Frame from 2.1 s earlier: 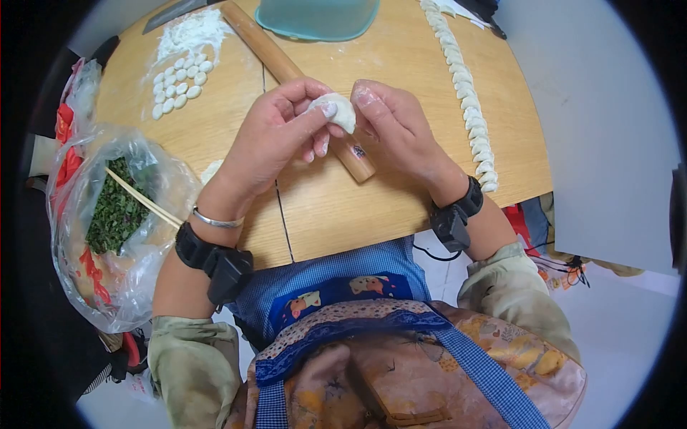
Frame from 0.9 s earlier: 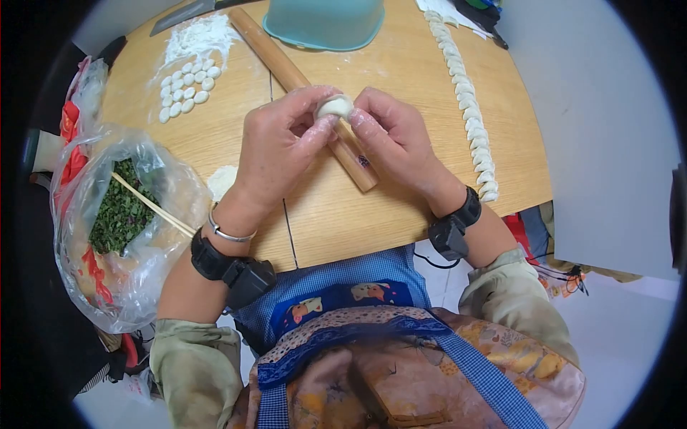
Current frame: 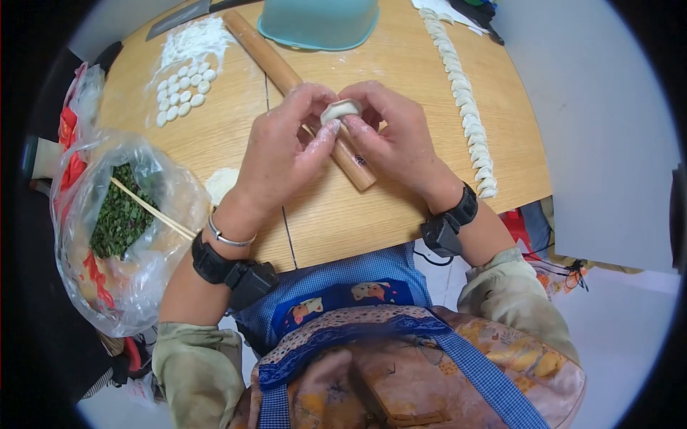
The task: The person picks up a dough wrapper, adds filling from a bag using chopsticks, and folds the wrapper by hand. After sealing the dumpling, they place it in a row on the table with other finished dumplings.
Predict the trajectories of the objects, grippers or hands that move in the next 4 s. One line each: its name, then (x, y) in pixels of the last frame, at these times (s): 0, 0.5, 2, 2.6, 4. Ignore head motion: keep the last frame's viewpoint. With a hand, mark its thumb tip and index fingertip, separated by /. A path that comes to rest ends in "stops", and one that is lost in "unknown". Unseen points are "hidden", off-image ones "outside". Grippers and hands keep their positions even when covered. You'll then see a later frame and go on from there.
folded white dumpling: (341, 110) (428, 123) (450, 21) stops
left hand: (335, 122)/(332, 102) (340, 130)/(336, 119) (333, 135)/(337, 129) (339, 140)/(345, 135) (329, 115)/(322, 118)
right hand: (344, 122)/(344, 102) (435, 122)/(437, 104) (455, 24)/(455, 21) (455, 21)/(461, 21) (561, 93)/(557, 93)

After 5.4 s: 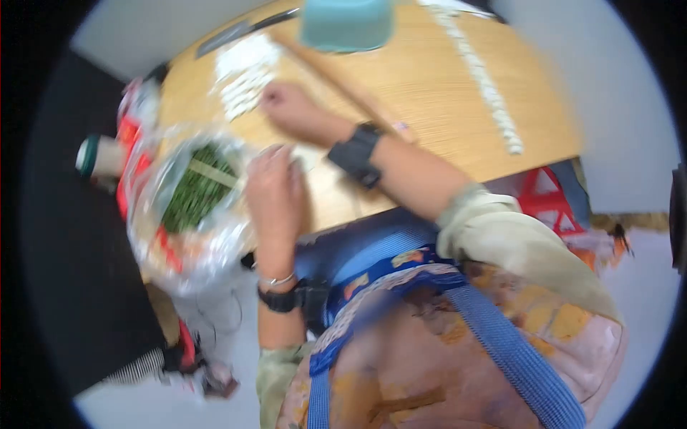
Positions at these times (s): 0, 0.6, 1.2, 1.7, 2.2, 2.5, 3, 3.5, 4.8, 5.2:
dough wrapper for a dumpling: (305, 157) (305, 157) (305, 157) (268, 145) (256, 138) (259, 132) (184, 178) (164, 239) (185, 231) (186, 221)
pair of wooden chopsticks: (218, 175) (218, 175) (218, 175) (218, 175) (218, 175) (218, 175) (218, 175) (227, 183) (209, 141) (218, 140)
left hand: (290, 165)/(290, 149) (290, 159)/(283, 152) (284, 161)/(278, 156) (252, 140)/(249, 140) (240, 138)/(239, 135) (240, 139)/(240, 136) (176, 185)/(178, 170) (158, 254)/(152, 235) (172, 247)/(178, 227) (171, 233)/(175, 218)
right hand: (258, 104)/(259, 108) (263, 108)/(268, 109) (267, 108)/(269, 109) (256, 129)/(255, 140) (257, 124)/(254, 136) (260, 121)/(252, 122) (271, 127)/(269, 122) (252, 198)/(246, 199) (189, 134)/(190, 146) (199, 144)/(199, 150)

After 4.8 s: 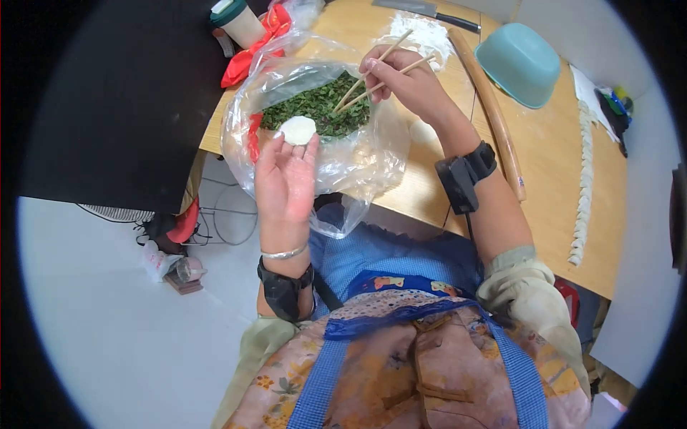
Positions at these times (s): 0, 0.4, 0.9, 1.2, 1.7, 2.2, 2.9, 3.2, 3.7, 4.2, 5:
dough wrapper for a dumpling: (297, 131) (303, 123) (306, 126) (311, 125) (324, 121) (319, 113) (314, 110) (314, 110) (303, 93) (462, 145) (459, 160)
pair of wooden chopsticks: (378, 77) (380, 83) (381, 80) (386, 72) (383, 75) (381, 82) (381, 80) (383, 79) (347, 141) (352, 135) (352, 135)
left hand: (277, 135)/(290, 122) (283, 122)/(292, 114) (286, 126)/(297, 119) (292, 124)/(302, 117) (302, 119)/(313, 108) (308, 116)/(314, 104) (307, 111)/(309, 99) (307, 112)/(307, 100) (296, 93)/(297, 83) (461, 141)/(465, 132) (460, 154)/(467, 147)
right hand: (370, 58)/(361, 68) (368, 73)/(361, 77) (371, 67)/(365, 75) (384, 53)/(375, 61) (387, 52)/(375, 61) (382, 63)/(373, 72) (381, 60)/(372, 68) (381, 61)/(372, 68) (349, 132)/(343, 127) (488, 165)/(496, 152) (473, 172)/(476, 161)

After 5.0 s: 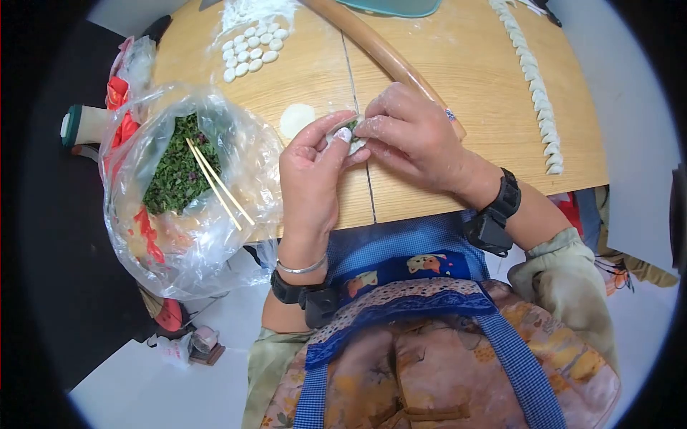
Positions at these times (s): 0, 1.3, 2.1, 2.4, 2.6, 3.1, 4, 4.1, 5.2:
dough wrapper for a dumpling: (350, 136) (347, 145) (346, 144) (352, 148) (347, 149) (352, 150) (358, 150) (358, 149) (368, 150)
left hand: (345, 131)/(351, 114) (338, 146)/(341, 129) (339, 142)/(342, 128) (344, 146)/(345, 128) (349, 148)/(350, 128) (352, 153)/(341, 127) (359, 161)/(346, 126) (360, 159)/(346, 124) (369, 162)/(361, 139)
right hand: (372, 144)/(367, 131) (361, 161)/(372, 146) (366, 152)/(372, 148) (365, 167)/(388, 152) (365, 160)/(380, 150) (366, 163)/(390, 152) (367, 158)/(372, 149) (371, 163)/(379, 148) (372, 163)/(384, 142)

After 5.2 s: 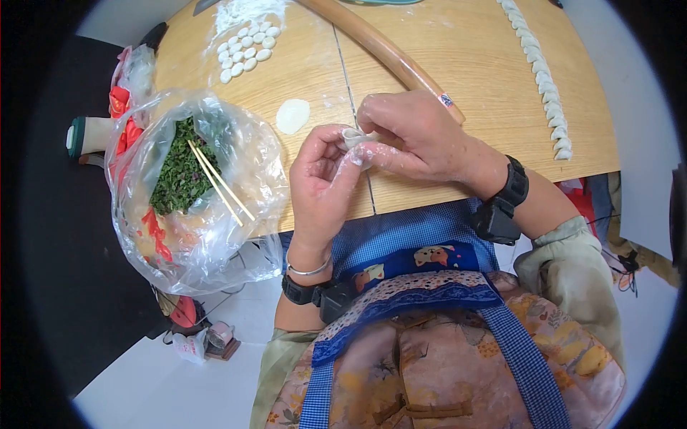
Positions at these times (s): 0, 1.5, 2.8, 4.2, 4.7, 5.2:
dough wrapper for a dumpling: (359, 140) (367, 155) (367, 156) (344, 142) (345, 145) (339, 142)
left hand: (360, 153)/(352, 131) (372, 162)/(371, 142) (362, 153)/(353, 129) (346, 145)/(335, 129) (348, 144)/(345, 133) (340, 138)/(340, 130)
right hand: (361, 154)/(374, 132) (364, 148)/(374, 142) (363, 131)/(373, 135) (360, 136)/(367, 135) (362, 137)/(369, 136) (362, 132)/(372, 135)

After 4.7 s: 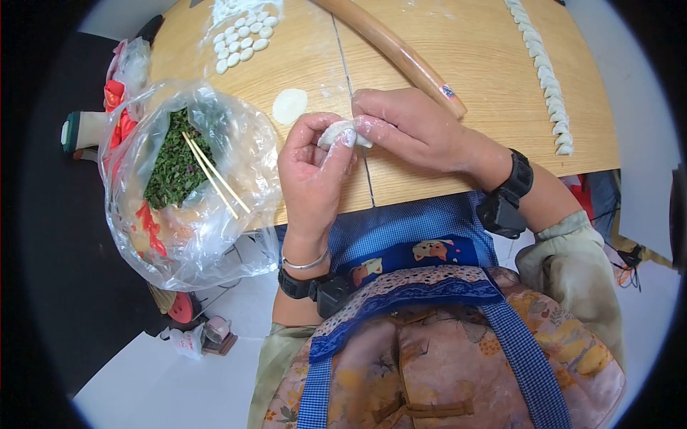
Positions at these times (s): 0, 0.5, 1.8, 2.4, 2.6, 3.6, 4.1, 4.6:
dough wrapper for a dumpling: (343, 134) (338, 131) (343, 119) (346, 122) (348, 121) (358, 118) (438, 109) (580, 18)
left hand: (347, 133)/(344, 122) (339, 128)/(339, 119) (345, 132)/(333, 107) (351, 132)/(335, 108) (345, 132)/(330, 109) (340, 130)/(337, 122) (331, 132)/(326, 115) (341, 132)/(344, 125)
right hand: (362, 126)/(369, 125) (362, 121)/(372, 124) (360, 127)/(354, 108) (362, 129)/(348, 104) (362, 130)/(347, 103) (362, 130)/(355, 105) (443, 120)/(439, 94) (576, 16)/(575, 12)

